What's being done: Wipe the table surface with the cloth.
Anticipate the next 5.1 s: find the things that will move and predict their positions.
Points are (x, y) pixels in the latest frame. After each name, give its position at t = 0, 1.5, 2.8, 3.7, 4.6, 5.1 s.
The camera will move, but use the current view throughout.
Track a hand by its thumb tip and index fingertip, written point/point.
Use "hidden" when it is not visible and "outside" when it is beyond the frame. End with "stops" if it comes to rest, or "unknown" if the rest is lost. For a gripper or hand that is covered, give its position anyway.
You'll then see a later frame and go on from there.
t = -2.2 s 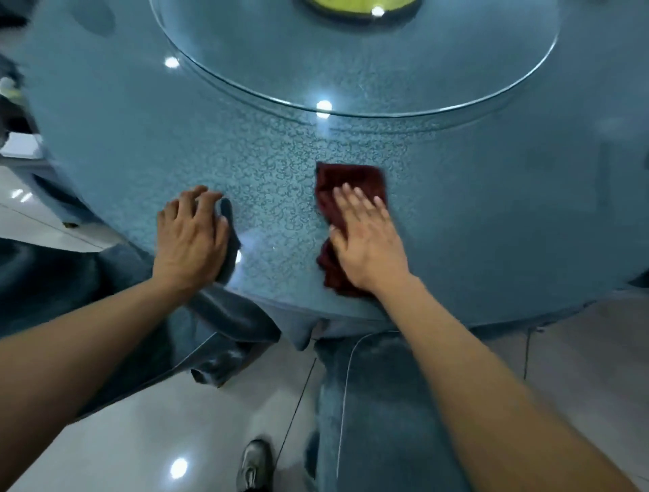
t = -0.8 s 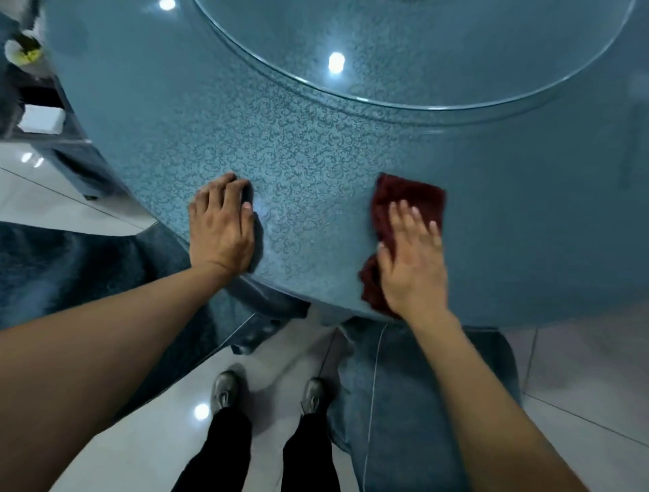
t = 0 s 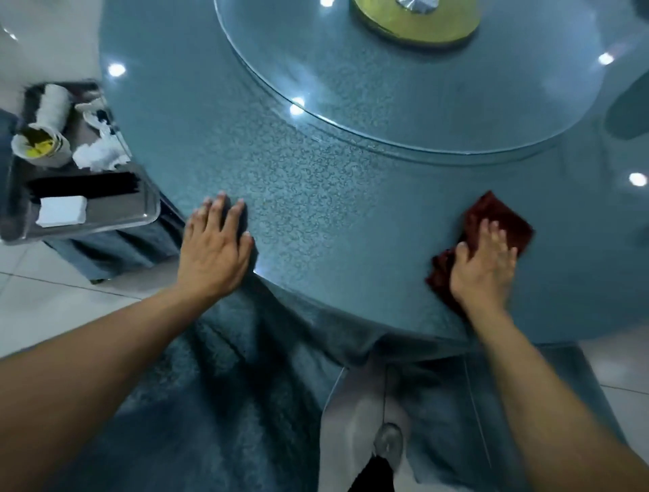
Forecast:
dark red cloth: (480, 252) (186, 164) (276, 138) (132, 45) (171, 10) (121, 59)
left hand: (247, 232)/(237, 206) (157, 129)/(162, 114) (127, 80)/(134, 73) (113, 14)/(126, 11) (100, 21)/(104, 6) (99, 38)/(114, 21)
right hand: (462, 248)/(486, 227) (166, 167)/(184, 138) (255, 122)/(294, 121) (119, 47)/(137, 21) (154, 4)/outside (103, 57)/(133, 41)

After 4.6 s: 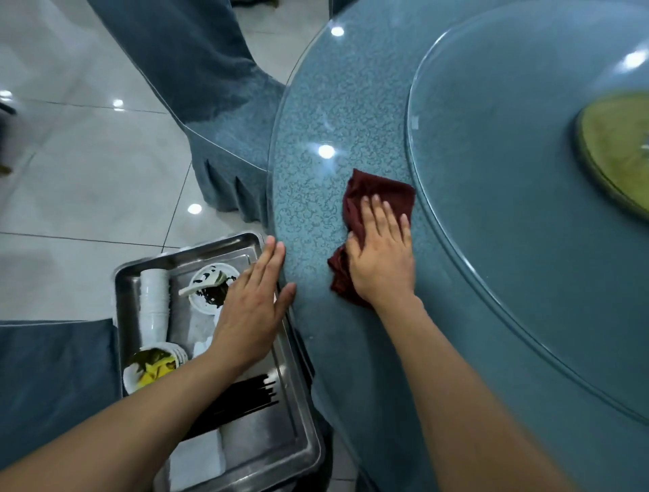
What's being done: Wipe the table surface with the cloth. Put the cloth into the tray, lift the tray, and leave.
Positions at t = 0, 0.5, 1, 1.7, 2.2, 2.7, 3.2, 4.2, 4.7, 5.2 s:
dark red cloth: (372, 233) (342, 336) outside outside outside outside outside (256, 433) stops
left hand: (294, 283)/(281, 243) (303, 315)/(312, 277) (335, 425)/(354, 377) outside outside outside outside (191, 332)/(208, 319) (181, 279)/(193, 258) (185, 266)/(195, 253)
right hand: (354, 235)/(370, 200) (317, 350)/(345, 306) outside outside outside outside outside (260, 439)/(285, 435) (228, 459)/(260, 479) outside

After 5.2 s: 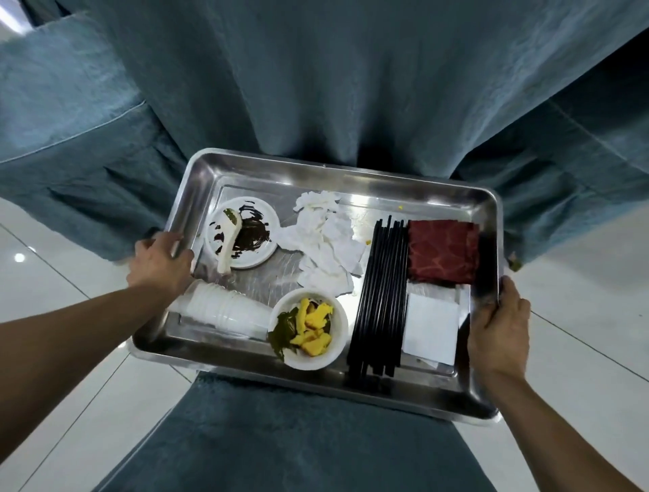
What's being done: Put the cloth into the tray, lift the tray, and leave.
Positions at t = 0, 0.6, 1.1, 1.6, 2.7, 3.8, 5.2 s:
stainless steel tray: (330, 279) (380, 261) outside hidden hidden hidden hidden
left hand: (187, 251)/(178, 236) (191, 219)/(189, 204) (120, 157)/(179, 126) unknown
right hand: (493, 303)/(507, 280) (647, 330)/outside unknown

